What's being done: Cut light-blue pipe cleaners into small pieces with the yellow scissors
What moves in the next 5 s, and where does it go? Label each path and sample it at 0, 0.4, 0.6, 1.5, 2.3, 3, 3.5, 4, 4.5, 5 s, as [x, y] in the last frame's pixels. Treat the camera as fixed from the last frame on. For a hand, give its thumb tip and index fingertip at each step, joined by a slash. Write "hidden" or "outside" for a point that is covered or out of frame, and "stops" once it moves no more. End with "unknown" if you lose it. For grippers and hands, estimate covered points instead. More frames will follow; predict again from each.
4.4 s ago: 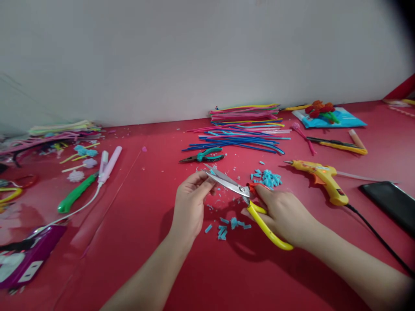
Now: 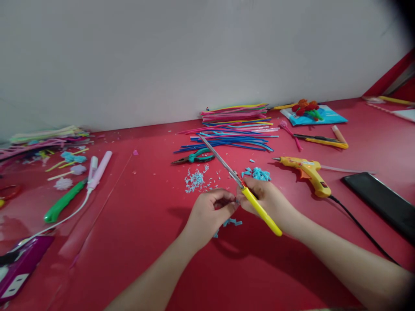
yellow-handled scissors: [242, 186] [245, 187] [239, 190] [237, 192] [238, 192] [251, 177] [248, 178] [245, 182] [247, 189] [240, 189]
small light-blue pipe cleaner piece: [236, 200] [219, 183] [207, 177] [201, 174] [201, 175] [238, 202] [236, 200] [226, 186] [238, 199] [208, 178]
left hand: [237, 205]/[237, 205] [220, 190]/[218, 190] [208, 184]/[208, 181] [203, 181]/[204, 178] [202, 181]/[204, 179] [237, 204]/[238, 207] [237, 203]/[237, 208] [225, 192]/[224, 192] [239, 204]/[237, 205] [211, 185]/[208, 182]

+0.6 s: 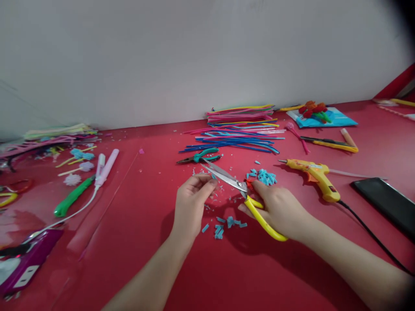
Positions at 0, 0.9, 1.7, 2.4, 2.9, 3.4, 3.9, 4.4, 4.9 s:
yellow-handled scissors: [244, 191] [242, 193] [243, 193] [258, 178] [255, 180] [252, 183] [253, 190] [246, 190] [241, 194]
small light-blue pipe cleaner piece: [213, 177] [208, 174] [207, 175] [245, 203] [242, 201] [232, 187] [244, 200] [215, 178] [208, 175]
left hand: [215, 184]/[214, 181] [210, 181]/[211, 178] [208, 181]/[211, 179] [243, 205]/[244, 209] [243, 204]/[243, 209] [232, 193]/[230, 192] [246, 206]/[243, 206] [217, 185]/[214, 182] [209, 183]/[209, 179]
right hand: [245, 207]/[257, 201] [247, 208]/[256, 205] [247, 207]/[261, 206] [248, 197]/[250, 202] [246, 197]/[255, 202] [246, 199]/[255, 201] [246, 202]/[250, 201] [248, 205]/[259, 201] [245, 207]/[256, 205]

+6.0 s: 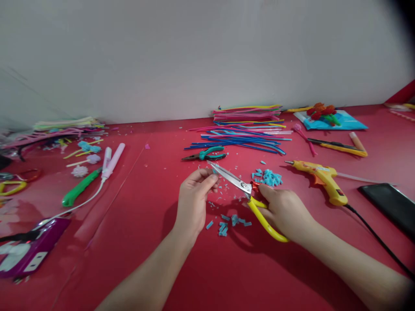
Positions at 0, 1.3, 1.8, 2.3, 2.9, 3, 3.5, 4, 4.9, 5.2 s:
yellow-handled scissors: [248, 191] [278, 160] [261, 174] [255, 175] [250, 177] [247, 180] [244, 183] [249, 179] [249, 193] [248, 196]
small light-blue pipe cleaner piece: hidden hidden hidden [246, 193] [245, 189] [243, 190] [240, 192] [228, 167] [215, 166] [218, 166]
left hand: [216, 178]/[217, 177] [234, 199]/[237, 197] [251, 221]/[252, 224] [248, 196]/[241, 190] [240, 193]/[242, 193] [240, 195]/[243, 197] [237, 197]/[239, 196] [229, 171]/[228, 171] [217, 172]/[218, 172] [219, 173]/[220, 173]
right hand: [252, 203]/[264, 204] [282, 173]/[287, 176] [268, 187]/[273, 187] [253, 192]/[256, 195] [250, 190]/[254, 192] [247, 194]/[252, 195] [242, 194]/[250, 196] [248, 190]/[257, 190] [252, 204]/[260, 196] [252, 207]/[259, 198]

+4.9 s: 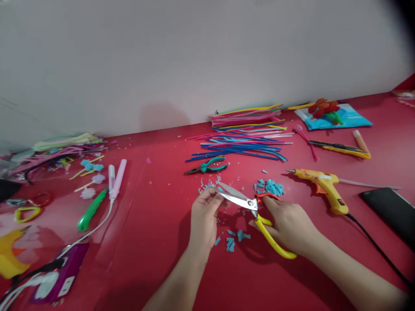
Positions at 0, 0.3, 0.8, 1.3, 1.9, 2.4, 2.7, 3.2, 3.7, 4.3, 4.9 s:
yellow-handled scissors: [254, 208] [253, 211] [253, 211] [254, 211] [254, 211] [252, 208] [257, 195] [258, 193] [254, 193] [250, 195] [249, 202]
small light-blue pipe cleaner piece: [220, 189] [222, 191] [222, 191] [221, 190] [221, 191] [220, 189] [238, 200] [244, 207] [246, 208] [242, 206] [219, 189]
left hand: [222, 196]/[223, 195] [224, 198]/[225, 197] [223, 198]/[225, 198] [224, 198]/[226, 199] [224, 199]/[224, 198] [225, 197]/[226, 194] [239, 205]/[240, 205] [245, 212]/[246, 215] [246, 213]/[245, 213] [248, 212]/[247, 210] [220, 193]/[222, 192]
right hand: [257, 221]/[264, 210] [257, 223]/[264, 212] [257, 224]/[264, 214] [258, 223]/[265, 216] [257, 225]/[266, 217] [258, 217]/[266, 214] [249, 207]/[251, 208] [247, 207]/[249, 208] [249, 209]/[251, 209] [248, 209]/[252, 210] [252, 214]/[262, 207]

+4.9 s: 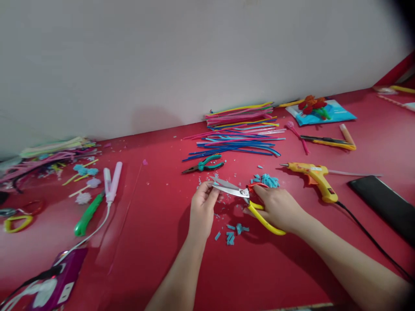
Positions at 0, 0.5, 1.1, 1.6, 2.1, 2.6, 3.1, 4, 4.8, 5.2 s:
yellow-handled scissors: [246, 196] [247, 199] [247, 200] [248, 199] [252, 195] [257, 194] [251, 192] [243, 200] stops
small light-blue pipe cleaner piece: [216, 185] [216, 184] [215, 185] [216, 186] [225, 191] [246, 211] [243, 202] [212, 184] stops
left hand: [218, 189]/[220, 188] [218, 189]/[220, 190] [218, 191]/[218, 188] [218, 192]/[219, 190] [226, 196]/[227, 196] [246, 212]/[247, 213] [247, 211]/[247, 210] [214, 189]/[215, 189] stops
right hand: [250, 207]/[259, 200] [250, 209]/[260, 203] [250, 209]/[261, 203] [251, 209]/[262, 203] [249, 203]/[253, 203] [248, 211]/[247, 207] [246, 204]/[248, 205] [246, 212]/[256, 206] stops

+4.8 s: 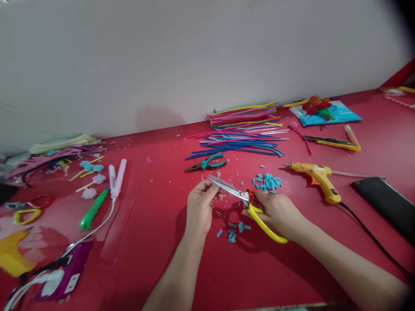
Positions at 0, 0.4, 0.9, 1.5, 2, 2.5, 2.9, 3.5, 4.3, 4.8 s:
yellow-handled scissors: [246, 200] [247, 198] [261, 183] [257, 189] [244, 197] [243, 198] [243, 198] [243, 199] [248, 194] [260, 183]
small light-blue pipe cleaner piece: [216, 181] [215, 182] [245, 199] [244, 200] [216, 180] [214, 180] [214, 180] [214, 179] [218, 181] [247, 201]
left hand: [217, 187]/[218, 187] [219, 187]/[219, 186] [246, 203]/[248, 205] [247, 204]/[246, 204] [218, 187]/[218, 184] [216, 186]/[218, 185] [216, 187]/[217, 185] [215, 187]/[217, 184] [219, 187]/[221, 187] [246, 203]/[249, 205]
right hand: [248, 211]/[260, 208] [250, 207]/[260, 207] [248, 197]/[250, 198] [249, 200]/[254, 202] [246, 211]/[257, 205] [247, 209]/[258, 206] [246, 209]/[257, 206] [247, 209]/[257, 206] [246, 203]/[255, 206] [249, 197]/[253, 202]

